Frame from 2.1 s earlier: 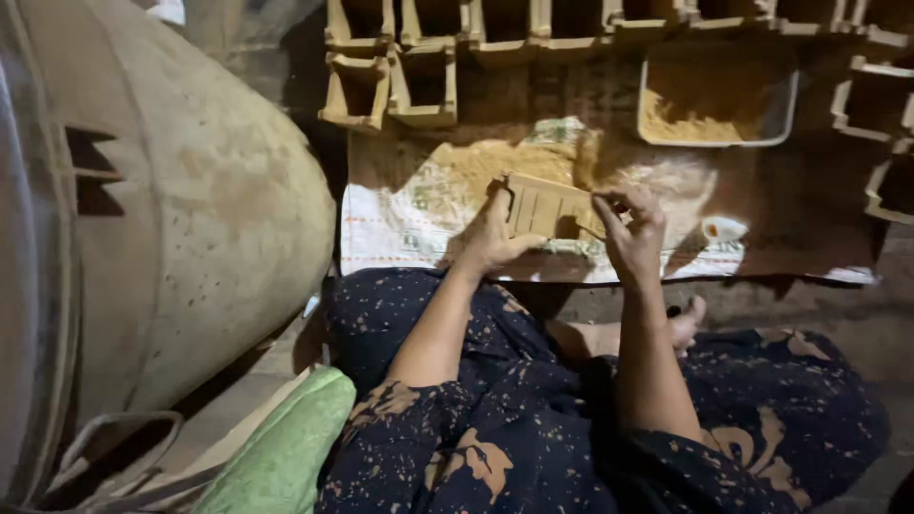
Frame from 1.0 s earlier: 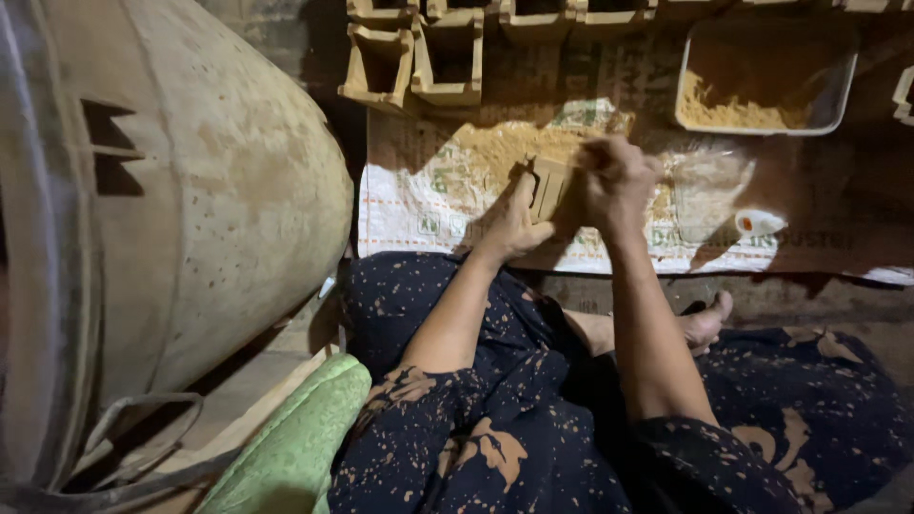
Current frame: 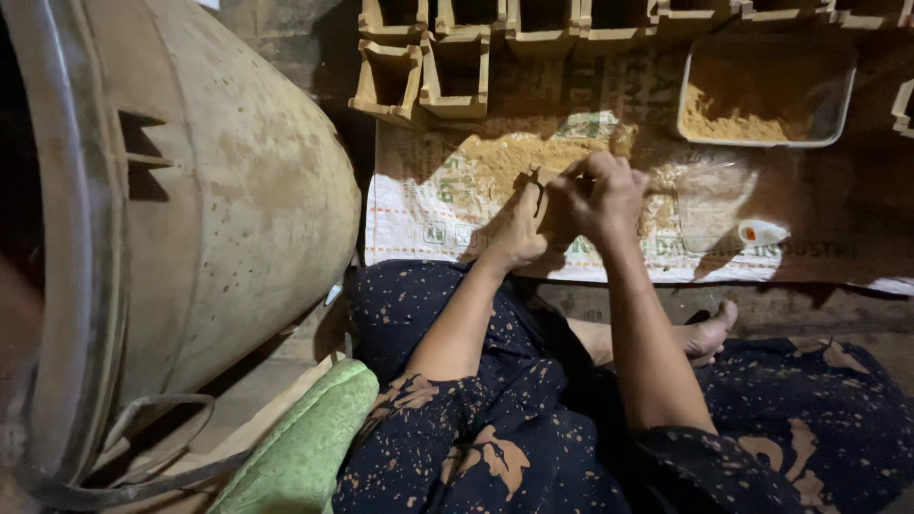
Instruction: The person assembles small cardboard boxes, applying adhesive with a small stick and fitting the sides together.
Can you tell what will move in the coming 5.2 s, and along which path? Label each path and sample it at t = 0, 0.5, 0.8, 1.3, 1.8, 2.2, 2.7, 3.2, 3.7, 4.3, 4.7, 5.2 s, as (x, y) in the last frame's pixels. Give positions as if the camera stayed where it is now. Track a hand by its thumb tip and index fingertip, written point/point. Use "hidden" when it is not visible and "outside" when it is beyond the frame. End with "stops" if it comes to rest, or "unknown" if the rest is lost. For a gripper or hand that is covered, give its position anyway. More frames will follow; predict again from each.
thin applicator stick: (578, 177) (579, 176) (596, 196) (625, 230) (623, 227) (623, 228) hidden hidden hidden (575, 188) (596, 176) hidden
left hand: (562, 234)/(557, 190) (548, 236)/(545, 185) (568, 243)/(550, 200) (570, 247)/(546, 207) (568, 250)/(543, 206) (569, 250)/(547, 202) (585, 248)/(559, 193) (570, 249)/(550, 202) (567, 245)/(536, 192) (569, 239)/(561, 204) (564, 248)/(561, 213) (577, 241)/(559, 202)
right hand: (564, 182)/(574, 179) (563, 169)/(566, 158) (636, 187)/(636, 188) (628, 192)/(631, 195) (617, 193)/(634, 185) (623, 196)/(641, 183) (600, 206)/(607, 194) (613, 170)/(628, 160) (619, 227)/(630, 217) (572, 199)/(582, 194) (587, 170)/(591, 161) (654, 188)/(650, 197)

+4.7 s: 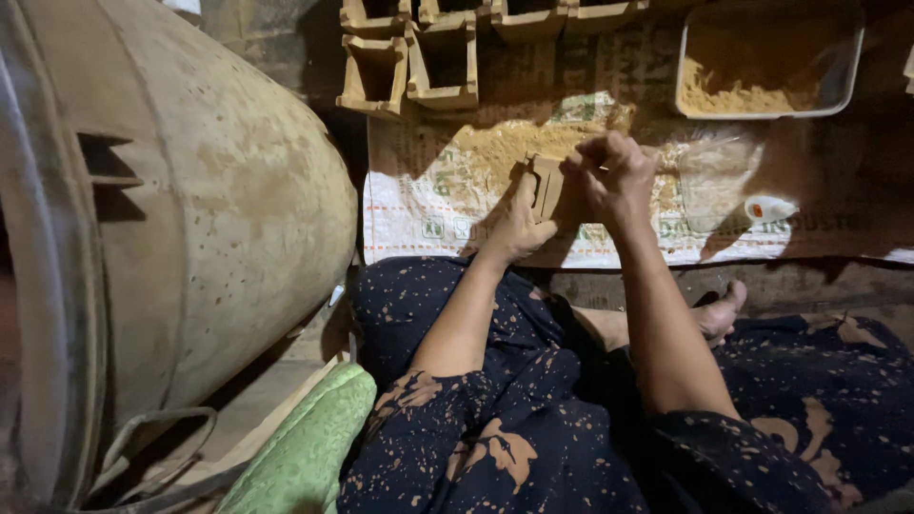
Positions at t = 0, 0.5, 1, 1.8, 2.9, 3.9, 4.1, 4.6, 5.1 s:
small white glue bottle: (771, 208) (771, 208) (771, 212) (625, 214) (543, 212) (541, 212) (547, 212) (562, 210) (582, 209)
left hand: (560, 240)/(555, 205) (573, 233)/(553, 194) (596, 228)/(562, 186) (549, 201)/(543, 186) (523, 194)/(537, 175) (530, 192)/(547, 173) (523, 194)/(540, 177) (525, 195)/(537, 173) (525, 201)/(535, 178)
right hand: (579, 159)/(582, 150) (648, 174)/(644, 184) (748, 206)/(790, 200) (610, 220)/(635, 205) (553, 214)/(551, 207) (551, 213)/(543, 209) (557, 215)/(549, 209) (573, 214)/(567, 210) (586, 213)/(582, 207)

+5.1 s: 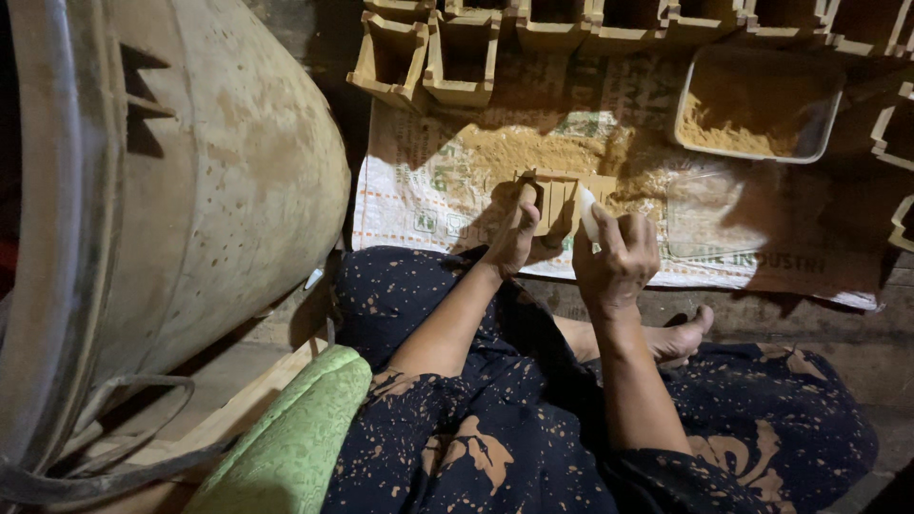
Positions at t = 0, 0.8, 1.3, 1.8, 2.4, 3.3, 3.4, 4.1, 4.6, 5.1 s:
small slotted tan box: (568, 203) (566, 204) (568, 205) (565, 214) (524, 175) (461, 175) (470, 172) (529, 176) (556, 181) (556, 183)
small white glue bottle: (590, 216) (610, 217) (649, 220) (740, 243) (745, 253) (695, 233) stops
thin applicator stick: hidden hidden hidden hidden hidden hidden hidden (611, 234) (592, 226) (571, 218)
left hand: (532, 201)/(540, 180) (532, 200)/(538, 185) (530, 220)/(536, 186) (562, 243)/(546, 205) (524, 216)/(520, 183) (484, 215)/(432, 193) (493, 212)/(436, 193) (546, 213)/(511, 165) (557, 216)/(540, 172) (547, 220)/(540, 180)
right hand: (594, 220)/(592, 213) (617, 221)/(614, 212) (648, 231)/(659, 225) (729, 234)/(748, 241) (743, 241)/(751, 244) (504, 238)/(518, 204) (498, 233)/(506, 193) (642, 191)/(650, 184) (605, 187)/(609, 182) (584, 206)/(601, 196)

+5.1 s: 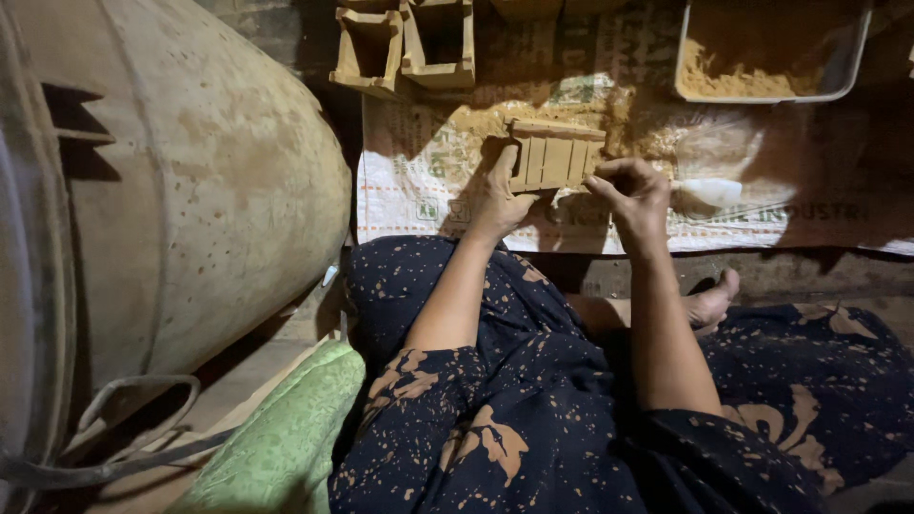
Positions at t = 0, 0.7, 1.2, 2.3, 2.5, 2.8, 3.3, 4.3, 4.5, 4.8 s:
left hand: (550, 196)/(538, 156) (546, 200)/(529, 151) (555, 204)/(542, 154) (546, 196)/(529, 150) (538, 197)/(521, 148) (551, 194)/(530, 151) (547, 195)/(528, 149) (565, 194)/(543, 159) stops
right hand: (584, 178)/(602, 165) (585, 182)/(606, 167) (583, 174)/(607, 160) (616, 165)/(626, 173) (611, 162)/(620, 174) (563, 189)/(568, 176) (547, 197)/(557, 181) (617, 179)/(628, 184) (614, 171)/(621, 173) (562, 175)/(580, 159)

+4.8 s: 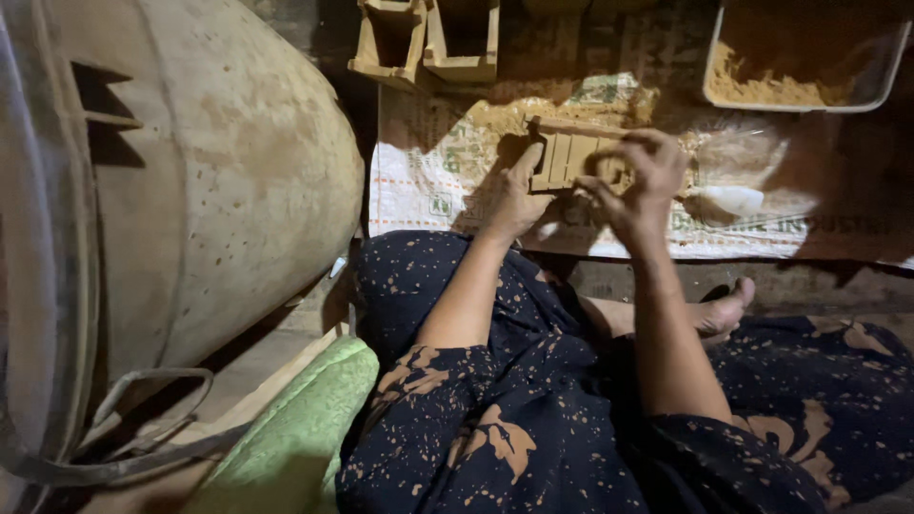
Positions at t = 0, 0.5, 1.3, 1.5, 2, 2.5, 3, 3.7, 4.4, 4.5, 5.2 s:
thin applicator stick: hidden hidden (622, 214) (622, 214) (622, 214) (622, 214) (622, 214) hidden hidden hidden (596, 187)
left hand: (571, 195)/(559, 156) (558, 196)/(556, 150) (583, 192)/(568, 153) (569, 194)/(555, 159) (557, 186)/(544, 144) (551, 192)/(543, 140) (566, 193)/(552, 142) (568, 187)/(555, 146) (567, 206)/(553, 149) (565, 191)/(554, 151) (556, 191)/(548, 155)
right hand: (580, 176)/(599, 161) (570, 176)/(612, 131) (633, 175)/(643, 165) (632, 169)/(644, 176) (548, 195)/(552, 175) (531, 210)/(539, 189) (643, 185)/(645, 189) (571, 166)/(575, 178) (553, 201)/(557, 195) (625, 182)/(620, 198) (606, 174)/(622, 166)

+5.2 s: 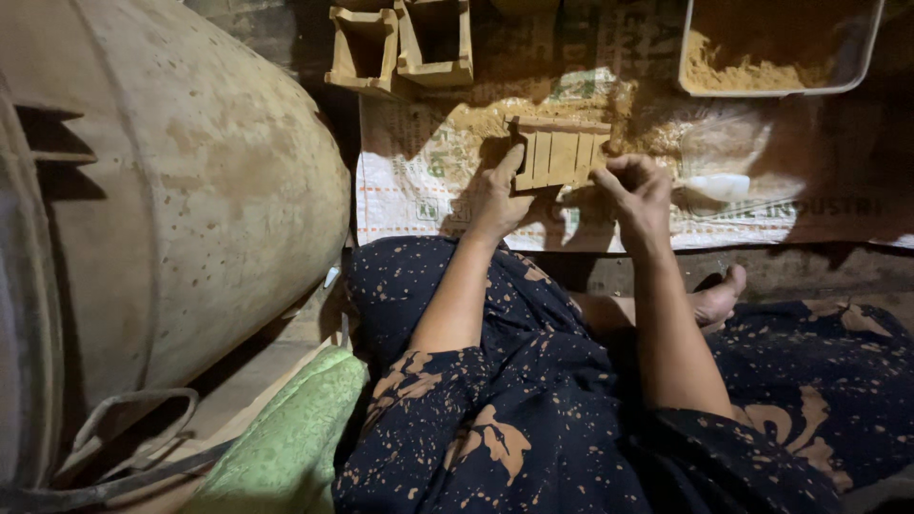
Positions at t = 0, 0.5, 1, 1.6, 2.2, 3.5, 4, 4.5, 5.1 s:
thin applicator stick: (578, 186) (589, 183) (572, 187) (570, 189) hidden (622, 220) hidden hidden hidden
right hand: (587, 172)/(603, 163) (600, 173)/(622, 158) (586, 172)/(611, 154) (581, 178)/(614, 148) (626, 183)/(642, 193) (640, 179)/(650, 176) (619, 170)/(624, 179) (531, 195)/(536, 175) (533, 196)/(539, 183)

